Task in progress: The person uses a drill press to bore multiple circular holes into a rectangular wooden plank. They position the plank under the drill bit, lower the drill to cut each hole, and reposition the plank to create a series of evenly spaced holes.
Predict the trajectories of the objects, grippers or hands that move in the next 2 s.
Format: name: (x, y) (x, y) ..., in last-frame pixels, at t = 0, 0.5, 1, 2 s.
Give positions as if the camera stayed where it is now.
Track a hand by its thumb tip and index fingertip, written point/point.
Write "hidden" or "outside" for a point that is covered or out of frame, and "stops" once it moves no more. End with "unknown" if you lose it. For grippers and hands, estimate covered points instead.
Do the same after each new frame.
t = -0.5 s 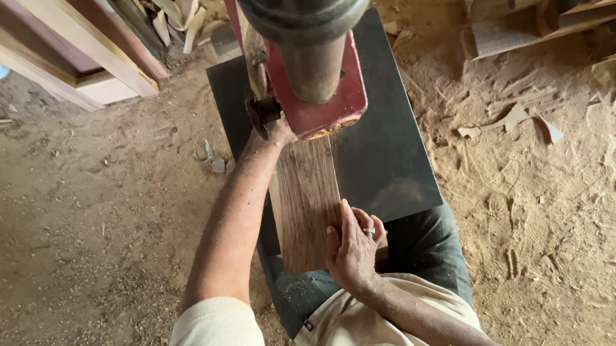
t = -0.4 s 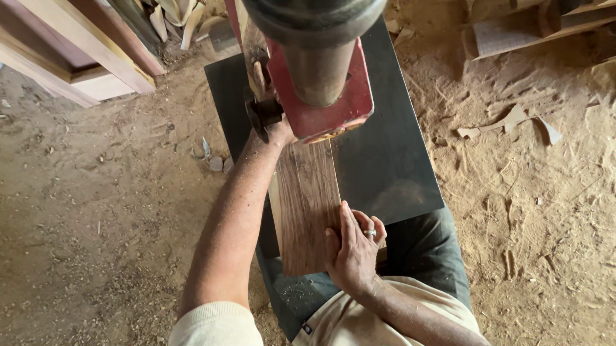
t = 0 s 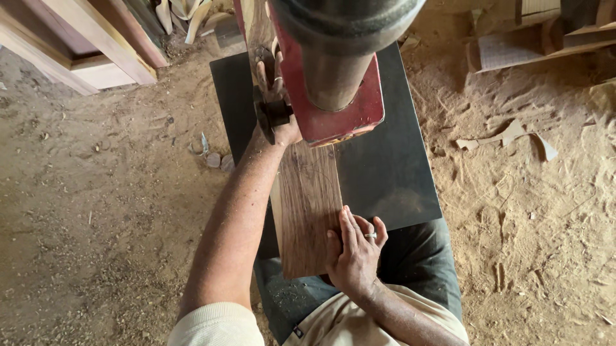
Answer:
left hand: (325, 106)/(313, 63) (321, 108)/(310, 68) (316, 114)/(304, 72) (312, 118)/(300, 74)
right hand: (334, 233)/(344, 209) (340, 227)/(348, 208) (344, 227)/(350, 208) (352, 221)/(355, 207)

